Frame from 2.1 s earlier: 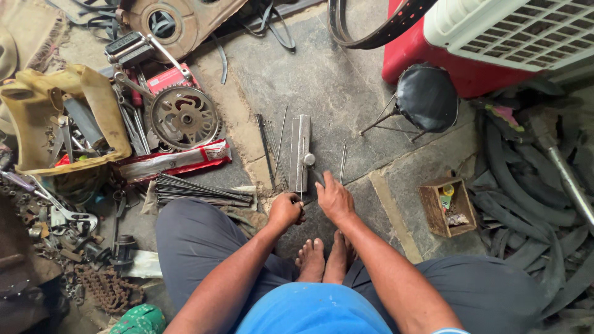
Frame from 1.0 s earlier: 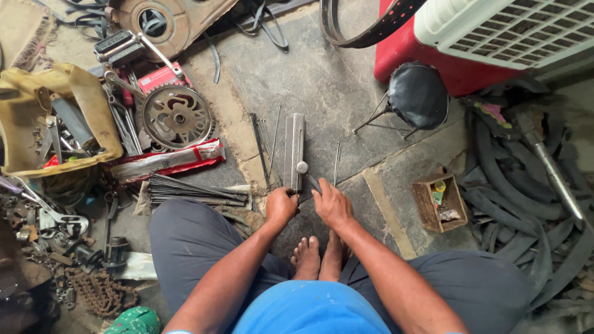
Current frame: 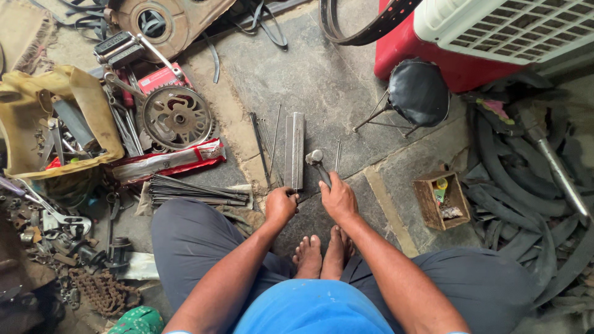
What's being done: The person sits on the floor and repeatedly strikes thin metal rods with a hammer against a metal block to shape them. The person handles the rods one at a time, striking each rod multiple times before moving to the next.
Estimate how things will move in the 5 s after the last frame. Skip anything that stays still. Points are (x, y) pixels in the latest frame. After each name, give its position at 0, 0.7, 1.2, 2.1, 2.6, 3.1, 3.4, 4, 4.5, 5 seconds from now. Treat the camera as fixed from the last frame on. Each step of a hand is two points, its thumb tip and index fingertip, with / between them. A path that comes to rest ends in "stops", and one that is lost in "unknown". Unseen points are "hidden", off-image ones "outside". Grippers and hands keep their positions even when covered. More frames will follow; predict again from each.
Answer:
steel hammer: (324, 175) (316, 180) (313, 162) (377, 191) (377, 191) (373, 185) (373, 177) (315, 181) (315, 159) (316, 148)
thin metal spoke: (297, 158) (299, 159) (297, 158) (300, 162) (304, 173) (295, 158) stops
left hand: (298, 194)/(296, 195) (298, 196)/(298, 197) (297, 197)/(298, 198) (306, 196)/(305, 189) (303, 207)/(307, 211) (297, 195)/(300, 202) (298, 194)/(302, 199) (300, 194)/(303, 199) (300, 197)/(303, 203) (299, 199)/(302, 205)
right hand: (321, 181)/(328, 178) (314, 185)/(321, 180) (312, 166)/(320, 163) (301, 179)/(301, 174) (313, 169)/(300, 157) (364, 192)/(380, 186) (368, 180)/(378, 177) (314, 185)/(318, 169) (316, 169)/(320, 153) (315, 156)/(321, 140)

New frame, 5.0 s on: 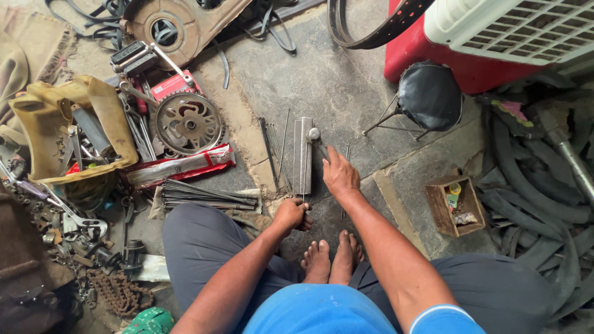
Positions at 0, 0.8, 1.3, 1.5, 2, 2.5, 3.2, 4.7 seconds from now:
steel hammer: (324, 153) (331, 174) (327, 184) (336, 178) (390, 186) (390, 194) (390, 194) (387, 178)
thin metal spoke: (305, 165) (305, 164) (306, 161) (305, 162) (229, 159) hidden hidden hidden
thin metal spoke: hidden hidden hidden hidden hidden (344, 181) (345, 169) (304, 163)
thin metal spoke: (348, 154) (348, 154) (348, 154) (348, 154) (348, 154) (348, 154) (368, 185) (355, 171)
left hand: (308, 202)/(311, 209) (310, 200)/(313, 206) (310, 197)/(314, 202) (309, 199)/(311, 202) (221, 167)/(229, 165) (262, 134)/(277, 121) (318, 215)/(317, 211) (305, 202)/(306, 205)
right hand: (324, 160)/(330, 143) (330, 181)/(335, 168) (326, 188)/(330, 172) (335, 185)/(340, 176) (384, 183)/(392, 182) (339, 187)/(347, 188) (337, 180)/(337, 184) (381, 181)/(393, 178)

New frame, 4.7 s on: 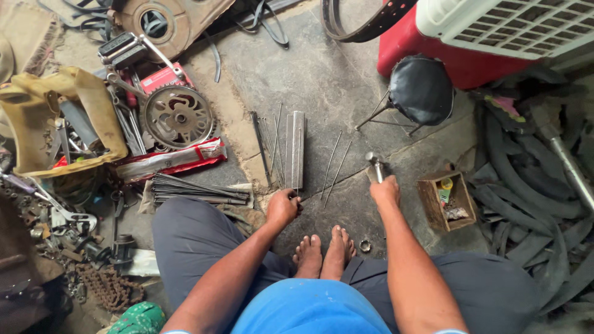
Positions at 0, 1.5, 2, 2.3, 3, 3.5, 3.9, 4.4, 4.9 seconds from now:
steel hammer: (380, 173) (315, 154) (314, 173) (315, 188) (317, 158) (313, 170) (330, 176) (390, 190) (390, 190)
thin metal spoke: (297, 158) (300, 157) (300, 157) (299, 158) (299, 158) (299, 159) (298, 158) (308, 159) (286, 152)
right hand: (375, 176)/(386, 173) (316, 163)/(324, 157) (316, 180)/(323, 175) (317, 196)/(323, 186) (318, 166)/(326, 162) (315, 177)/(323, 173) (326, 180)/(337, 176) (327, 170)/(333, 166) (322, 180)/(312, 173)

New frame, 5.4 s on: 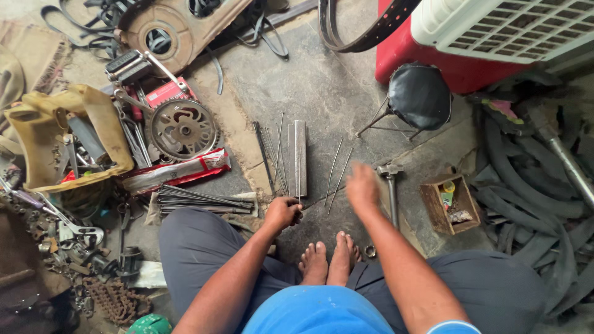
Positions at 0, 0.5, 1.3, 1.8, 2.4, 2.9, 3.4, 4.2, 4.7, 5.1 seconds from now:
steel hammer: (393, 195) (390, 193) (318, 178) (317, 166) (319, 165) (320, 162) (320, 177) (319, 164) (338, 180) (327, 174)
right hand: (347, 176)/(354, 160) (382, 194)/(396, 185) (317, 184)/(325, 180) (318, 174)/(327, 169) (319, 169)/(327, 163) (320, 168)/(327, 163) (321, 182)/(328, 176) (318, 169)/(326, 164) (334, 184)/(344, 185) (324, 181)/(333, 181)

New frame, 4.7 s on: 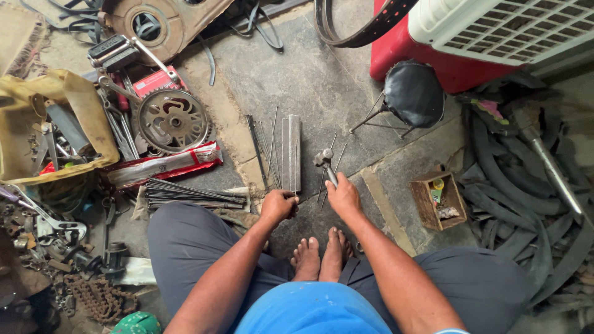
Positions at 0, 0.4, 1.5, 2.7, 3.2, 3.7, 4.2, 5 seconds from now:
steel hammer: (331, 175) (320, 170) (313, 163) (314, 164) (316, 167) (314, 175) (312, 167) (316, 169)
right hand: (326, 180)/(336, 181) (317, 177)/(325, 176) (311, 168)/(319, 164) (311, 169)/(319, 166) (314, 172)/(322, 168) (313, 180)/(320, 174) (310, 171)/(319, 167) (313, 174)/(321, 171)

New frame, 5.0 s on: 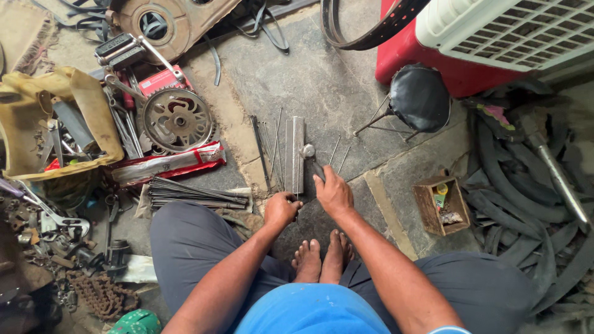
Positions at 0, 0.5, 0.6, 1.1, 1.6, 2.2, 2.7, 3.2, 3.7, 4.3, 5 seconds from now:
steel hammer: (319, 171) (319, 165) (329, 164) (384, 186) (383, 196) (383, 196) (383, 188) (376, 177) (321, 183) (317, 180) (358, 176)
thin metal spoke: (298, 163) (299, 164) (297, 163) (286, 190) hidden hidden hidden hidden hidden hidden hidden
thin metal spoke: (333, 155) (333, 155) (333, 155) (333, 155) (333, 155) (317, 172) (301, 163) (300, 160) (299, 162) stops
left hand: (302, 203)/(298, 205) (301, 203)/(298, 205) (302, 204)/(299, 206) (266, 175)/(273, 174) (269, 151)/(281, 138) (302, 208)/(302, 206) (298, 203)/(298, 200) stops
right hand: (316, 176)/(324, 173) (316, 169)/(325, 166) (324, 170)/(334, 167) (381, 178)/(387, 174) (324, 184)/(333, 184) (300, 183)/(302, 187) (371, 197)/(388, 192) (369, 180)/(381, 182) (320, 194)/(328, 193) (316, 186)/(325, 183) (349, 176)/(357, 179)

